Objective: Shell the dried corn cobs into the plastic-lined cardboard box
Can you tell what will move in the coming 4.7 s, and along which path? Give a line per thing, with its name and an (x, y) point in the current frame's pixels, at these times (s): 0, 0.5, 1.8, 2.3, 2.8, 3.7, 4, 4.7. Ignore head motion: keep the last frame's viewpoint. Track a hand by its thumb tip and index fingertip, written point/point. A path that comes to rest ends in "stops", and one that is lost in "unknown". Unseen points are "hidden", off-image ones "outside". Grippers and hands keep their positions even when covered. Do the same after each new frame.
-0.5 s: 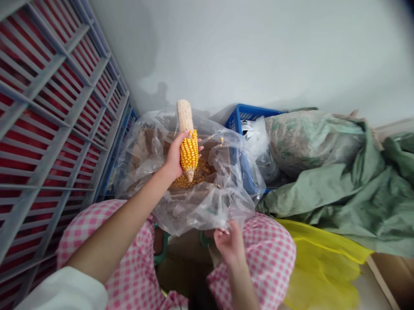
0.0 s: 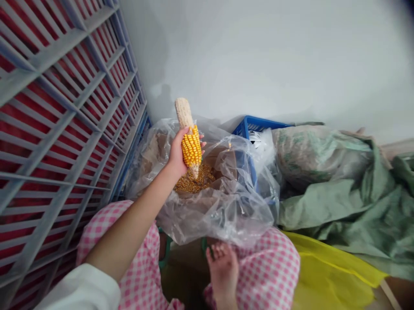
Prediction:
partly shelled corn cob: (189, 139) (189, 138) (90, 89) (97, 159) (113, 164) (195, 118) (218, 83) (208, 148)
clear plastic liner: (202, 191) hidden hidden (211, 217) (215, 220) (201, 198) (198, 194) (198, 194)
small green shelling tool: hidden hidden (156, 152) (141, 190) (155, 201) hidden hidden hidden
left hand: (188, 127)/(198, 129) (186, 126)/(197, 128) (55, 52)/(120, 78) (81, 138)/(121, 137) (99, 144)/(139, 142) (194, 64)/(215, 88) (213, 51)/(230, 73) (212, 140)/(215, 143)

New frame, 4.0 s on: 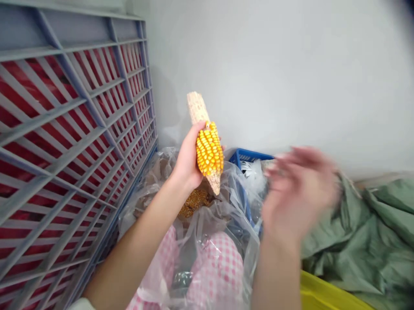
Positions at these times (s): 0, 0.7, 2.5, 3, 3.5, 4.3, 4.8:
partly shelled corn cob: (206, 143) (204, 177) (189, 171) (192, 173) (194, 175) (191, 171) (192, 169)
small green shelling tool: hidden hidden hidden (199, 189) (202, 181) (200, 179) (202, 183)
left hand: (203, 132)/(213, 138) (207, 171)/(210, 173) (183, 158)/(194, 167) unknown

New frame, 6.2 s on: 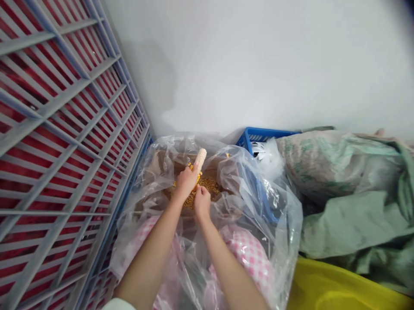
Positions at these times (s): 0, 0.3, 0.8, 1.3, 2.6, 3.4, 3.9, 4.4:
right hand: (198, 185)/(197, 192) (200, 183)/(199, 188) (205, 170)/(204, 181) (212, 167)/(207, 170) (208, 178)/(205, 190) (213, 171)/(212, 184) (210, 177)/(211, 189) (206, 175)/(205, 188)

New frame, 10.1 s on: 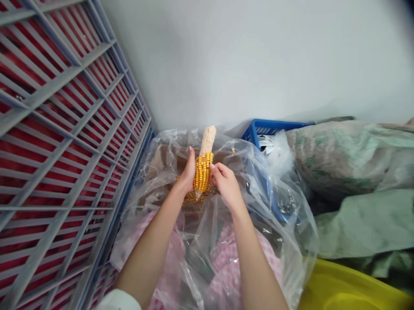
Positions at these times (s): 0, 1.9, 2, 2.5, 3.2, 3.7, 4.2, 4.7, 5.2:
partly shelled corn cob: (204, 164) (205, 164) (202, 165) (200, 168) (203, 155) (208, 156) (210, 157) (211, 158) (213, 155)
left hand: (192, 148)/(213, 162) (197, 151)/(211, 165) (194, 153)/(210, 166) (197, 156)/(209, 171) (195, 148)/(210, 152) (207, 145)/(210, 151) (206, 147)/(211, 153) (207, 152)/(209, 160) (207, 147)/(213, 151)
right hand: (213, 165)/(213, 176) (214, 167)/(218, 181) (212, 168)/(216, 181) (210, 165)/(213, 179) (207, 166)/(211, 169) (204, 174)/(214, 167) (205, 173)/(212, 172) (207, 175)/(214, 173) (210, 172)/(215, 170)

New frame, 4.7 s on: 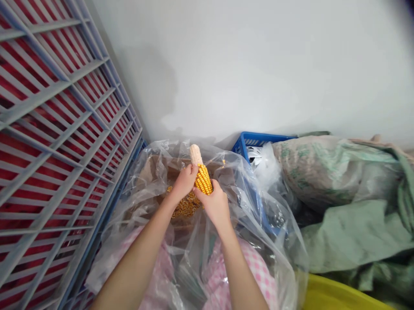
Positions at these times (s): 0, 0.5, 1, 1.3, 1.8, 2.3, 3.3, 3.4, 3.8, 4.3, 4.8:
left hand: (197, 165)/(199, 173) (197, 161)/(203, 164) (195, 164)/(203, 167) (194, 161)/(205, 168) (197, 165)/(205, 169) (195, 165)/(204, 170) (199, 164)/(204, 170) (198, 164)/(202, 170) (199, 166)/(202, 170) (194, 167)/(196, 172) (198, 167)/(204, 171)

